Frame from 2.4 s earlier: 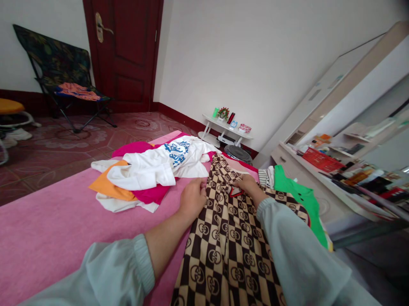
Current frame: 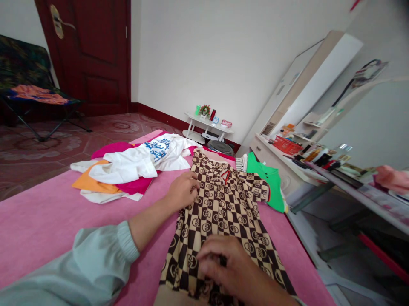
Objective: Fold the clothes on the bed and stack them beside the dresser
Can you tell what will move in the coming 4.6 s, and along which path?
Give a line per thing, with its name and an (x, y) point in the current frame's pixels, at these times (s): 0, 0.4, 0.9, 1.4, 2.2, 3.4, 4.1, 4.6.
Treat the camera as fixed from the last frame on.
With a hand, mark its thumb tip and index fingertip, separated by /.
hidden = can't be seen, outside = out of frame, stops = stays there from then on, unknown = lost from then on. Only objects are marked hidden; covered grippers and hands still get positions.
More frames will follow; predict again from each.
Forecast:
red and brown checkered shirt: (220, 217) (226, 217) (221, 220) (216, 232) (210, 216) (207, 217) (207, 213) (205, 212)
left hand: (196, 189)/(200, 190) (206, 209)/(210, 195) (206, 208)/(210, 195) (206, 207)/(210, 196) (206, 187)/(205, 176) (202, 179)/(207, 175) (201, 180)/(205, 170) (198, 179)/(201, 172)
right hand: (201, 262)/(199, 263) (261, 187)/(268, 186) unknown

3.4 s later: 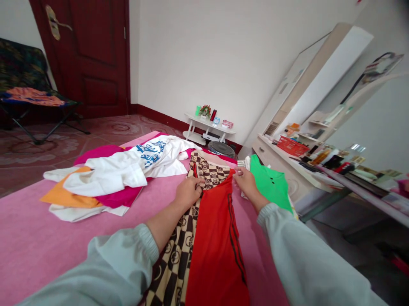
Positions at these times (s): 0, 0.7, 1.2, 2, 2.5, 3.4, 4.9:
red and brown checkered shirt: (204, 231) (205, 225) (202, 225) (205, 227) (204, 230) (200, 249) (206, 203)
left hand: (199, 187)/(205, 182) (198, 188)/(203, 176) (195, 187)/(198, 178) (209, 197)/(216, 197) (209, 189)/(205, 196) (168, 233)/(184, 231) (205, 167)/(198, 155)
right hand: (234, 176)/(233, 170) (212, 168)/(210, 162) (202, 161)/(199, 166) (209, 170)/(210, 170) (210, 178)/(206, 172) outside/(237, 301) (235, 176)/(239, 171)

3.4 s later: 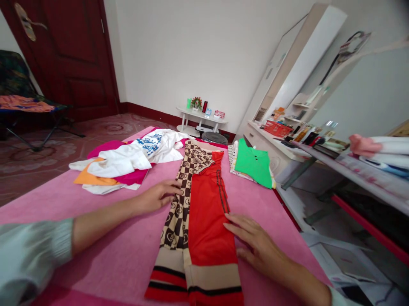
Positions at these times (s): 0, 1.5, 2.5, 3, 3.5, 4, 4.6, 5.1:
red and brown checkered shirt: (197, 204) (200, 177) (202, 176) (202, 178) (200, 177) (201, 177) (200, 180) (201, 181)
left hand: (173, 197)/(185, 195) (196, 149)/(191, 141) (193, 185)/(194, 174) (190, 200)/(192, 188) (178, 182)/(175, 178) (177, 181)/(180, 181) (173, 185)/(177, 186) (184, 184)/(184, 183)
right hand: (237, 246)/(223, 228) (222, 154)/(226, 151) (220, 180)/(219, 175) (228, 194)/(222, 184) (226, 192)/(217, 188) (227, 191)/(218, 186) (225, 196)/(219, 193) (219, 193)/(219, 199)

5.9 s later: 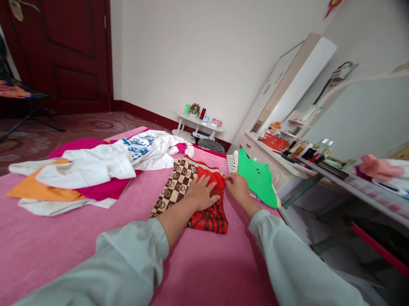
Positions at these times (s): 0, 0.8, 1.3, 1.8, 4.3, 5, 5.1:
red and brown checkered shirt: (195, 194) (194, 197) (196, 197) (195, 197) (194, 206) (196, 203) (196, 202)
left hand: (221, 196)/(216, 183) (221, 197)/(221, 188) (204, 179)/(210, 180) (183, 162)/(179, 154) (215, 291)/(224, 261) (168, 173)/(167, 163) (173, 170)/(173, 161)
right hand: (228, 182)/(223, 180) (221, 171)/(218, 171) (208, 175)/(206, 171) (207, 178)/(206, 171) (229, 188)/(232, 186) (164, 243)/(165, 235) (166, 239)/(166, 237)

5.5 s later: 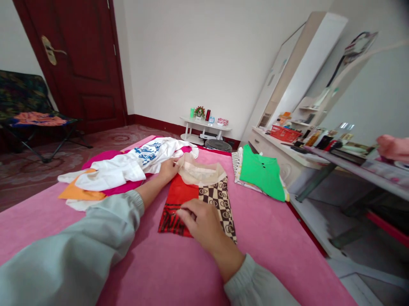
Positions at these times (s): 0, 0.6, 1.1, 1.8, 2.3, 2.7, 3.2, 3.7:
red and brown checkered shirt: (199, 196) (199, 200) (200, 194) (205, 199) (208, 201) (207, 199) (240, 226) hidden
left hand: (179, 167)/(180, 162) (180, 197)/(174, 184) (201, 217)/(208, 203) (191, 192)/(191, 180) (219, 171)/(220, 177) (183, 166)/(185, 170) (187, 172)/(189, 174) (188, 175)/(190, 176)
right hand: (183, 210)/(184, 211) (221, 200)/(227, 191) (206, 192)/(201, 190) (207, 201)/(201, 193) (209, 204)/(213, 180) (210, 201)/(206, 184) (246, 213)/(231, 193) unknown

